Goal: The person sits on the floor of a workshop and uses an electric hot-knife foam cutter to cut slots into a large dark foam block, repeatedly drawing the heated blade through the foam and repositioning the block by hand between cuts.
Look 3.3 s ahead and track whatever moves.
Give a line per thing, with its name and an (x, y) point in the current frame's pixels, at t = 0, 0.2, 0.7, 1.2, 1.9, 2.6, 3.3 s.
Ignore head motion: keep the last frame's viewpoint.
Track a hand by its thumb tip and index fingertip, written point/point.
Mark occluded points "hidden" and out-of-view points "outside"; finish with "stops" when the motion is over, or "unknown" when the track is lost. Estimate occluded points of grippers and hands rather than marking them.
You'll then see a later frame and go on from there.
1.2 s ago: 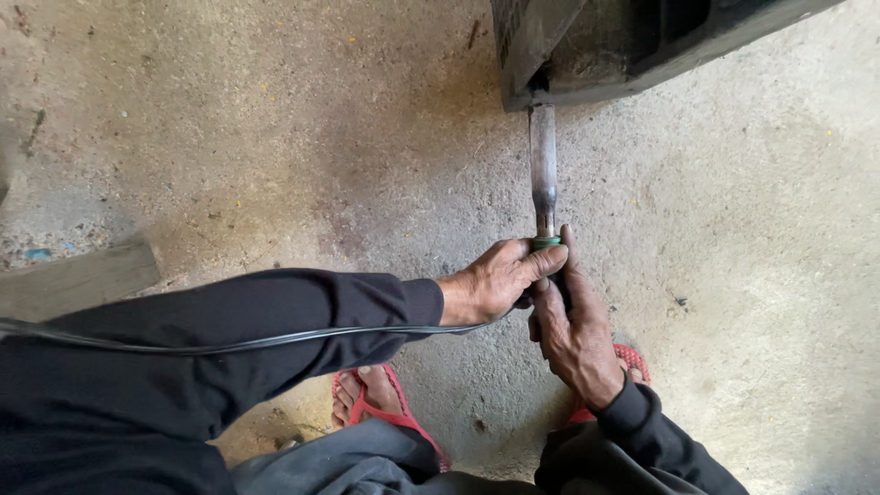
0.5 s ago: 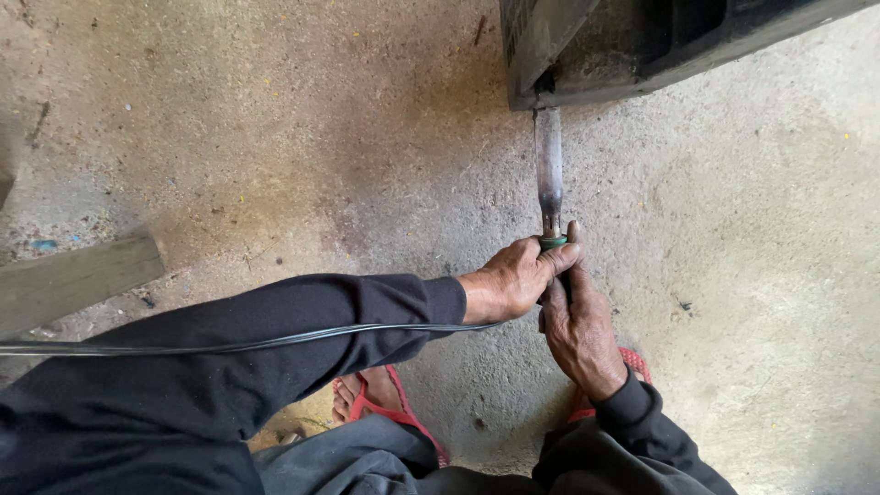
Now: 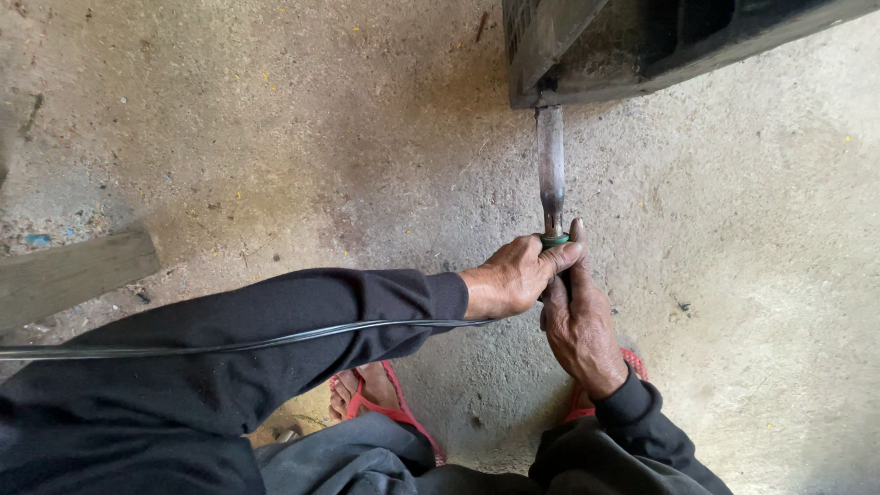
hot-knife cutter with green handle: (553, 219) (554, 218) (556, 216) (557, 216) (580, 219) (568, 217) (549, 215)
left hand: (578, 248)/(566, 272) (579, 246)/(562, 269) (581, 246)/(562, 269) (584, 246)/(563, 267) (609, 258)/(592, 276) (592, 252)/(592, 273) (566, 246)/(553, 246)
right hand: (552, 279)/(582, 225) (552, 279)/(584, 224) (554, 278)/(584, 223) (557, 276)/(586, 223) (583, 284)/(601, 235) (572, 284)/(579, 243) (538, 272)/(568, 225)

